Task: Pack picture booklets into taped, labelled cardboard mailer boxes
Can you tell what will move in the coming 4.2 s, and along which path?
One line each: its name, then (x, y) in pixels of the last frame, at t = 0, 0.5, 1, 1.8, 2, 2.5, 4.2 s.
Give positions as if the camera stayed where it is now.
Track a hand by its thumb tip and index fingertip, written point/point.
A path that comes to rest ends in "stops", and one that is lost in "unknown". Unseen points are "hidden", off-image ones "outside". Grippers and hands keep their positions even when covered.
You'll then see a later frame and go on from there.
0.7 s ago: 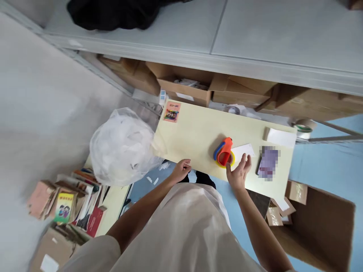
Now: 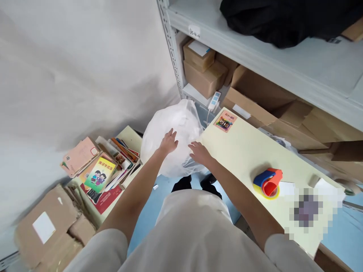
white foam wrapping sheet: hidden (168, 139) (196, 157) (215, 142) (211, 146) (240, 153) (228, 157)
left hand: (177, 143)/(178, 134) (166, 144)/(159, 132) (174, 127)/(175, 116) (195, 124)/(192, 123) (193, 126)/(191, 126) (206, 138)/(208, 138) (216, 124)/(214, 122)
right hand: (191, 154)/(187, 147) (175, 144)/(174, 142) (221, 165)/(222, 158) (251, 168)/(234, 151) (229, 172)/(228, 154) (265, 176)/(271, 175) (229, 129)/(231, 128)

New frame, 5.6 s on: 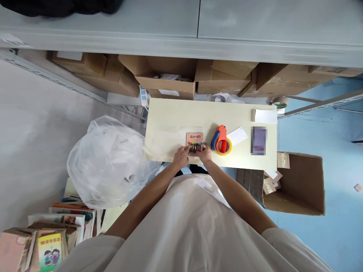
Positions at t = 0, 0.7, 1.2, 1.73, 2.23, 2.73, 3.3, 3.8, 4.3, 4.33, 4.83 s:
small pink picture booklet: (195, 144) (194, 143) (189, 140) (186, 140) (185, 143) (171, 139) (169, 140) (163, 113) stops
white foam wrapping sheet: (179, 143) (177, 143) (184, 140) (182, 141) (182, 141) (172, 138) (169, 140) (163, 112) stops
left hand: (186, 158)/(189, 147) (194, 157)/(194, 147) (187, 148)/(189, 149) (185, 152)/(185, 145) (183, 151)/(183, 145) (163, 147)/(166, 146) (165, 151)/(166, 149) unknown

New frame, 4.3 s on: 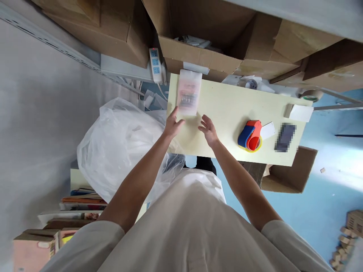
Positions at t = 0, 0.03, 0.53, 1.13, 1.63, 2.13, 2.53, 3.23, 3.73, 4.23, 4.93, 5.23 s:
cardboard mailer box with white label: hidden hidden hidden outside outside outside outside outside outside outside (239, 203) (248, 157)
right hand: (198, 127)/(203, 115) (199, 130)/(203, 118) (204, 160)/(202, 152) (170, 219)/(168, 208) (158, 258)/(158, 251) outside outside outside outside outside (356, 256)/outside (316, 221)/(324, 228)

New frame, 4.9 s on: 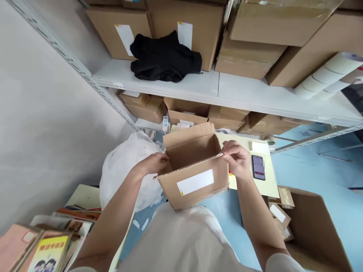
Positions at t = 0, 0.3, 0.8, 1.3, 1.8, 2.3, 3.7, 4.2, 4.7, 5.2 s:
orange and blue tape dispenser: (230, 172) (230, 172) (230, 172) (230, 172) (230, 172) (230, 172) (230, 172) (230, 172) (230, 160) (236, 149)
cardboard mailer box with white label: (193, 166) (197, 144) (200, 151) (198, 151) (198, 156) stops
left hand: (169, 164)/(173, 161) (168, 142)/(175, 136) (179, 146)/(181, 140) (180, 153)/(174, 139) (179, 156)/(169, 140) (179, 154)/(176, 141) (179, 154)/(178, 146) (193, 172)/(191, 150) stops
right hand: (222, 156)/(225, 156) (223, 162)/(225, 162) (221, 164)/(219, 162) (214, 157)/(230, 144) (221, 152)/(216, 147) (213, 156)/(216, 145) (211, 156)/(214, 150) (210, 156)/(213, 150) (224, 165)/(226, 166) (243, 154)/(240, 157)

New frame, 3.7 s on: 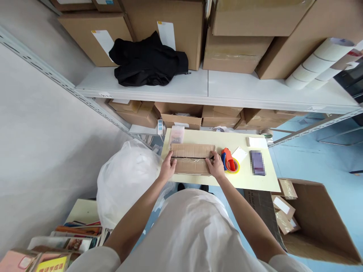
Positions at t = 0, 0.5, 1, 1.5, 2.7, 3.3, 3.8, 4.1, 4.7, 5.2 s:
orange and blue tape dispenser: (229, 161) (229, 161) (228, 159) (231, 148) (204, 155) (202, 156) (215, 158) stops
left hand: (175, 159)/(173, 151) (190, 177)/(187, 154) (191, 174)/(188, 154) (191, 175)/(187, 155) (186, 153)/(186, 148) (185, 153)/(186, 159) (159, 155)/(158, 159) (163, 156)/(165, 160) (170, 159)/(168, 156) (176, 178)/(186, 148)
right hand: (207, 159)/(211, 152) (207, 159)/(209, 152) (222, 165)/(225, 165) (240, 153)/(237, 156) (211, 149)/(218, 156) (208, 150)/(216, 157) (219, 151)/(230, 158) (217, 152)/(227, 159) stops

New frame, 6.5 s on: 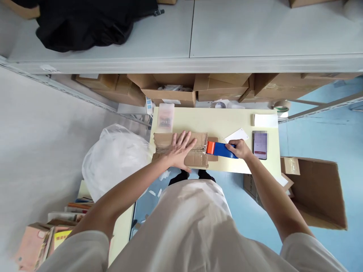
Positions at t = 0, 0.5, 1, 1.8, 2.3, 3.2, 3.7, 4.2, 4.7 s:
orange and blue tape dispenser: (221, 150) (228, 152) (216, 152) (236, 147) (233, 152) (233, 159) stops
cardboard mailer box with white label: (180, 150) (183, 149) (183, 150) (182, 150) (179, 152) (178, 150) (179, 145) (190, 148) (190, 147)
left hand: (191, 172)/(196, 140) (201, 169)/(212, 144) (206, 169)/(210, 152) (199, 160)/(199, 140) (161, 152)/(160, 143) (149, 156)/(159, 143) (155, 155)/(157, 140) (171, 145)/(175, 135) (163, 152)/(171, 143)
right hand: (225, 145)/(233, 152) (235, 147)/(244, 152) (217, 147)/(222, 150) (235, 156)/(238, 155) (227, 159)/(233, 150) (214, 154)/(208, 145) (207, 156)/(210, 146) (212, 149)/(218, 139) (210, 169)/(220, 153)

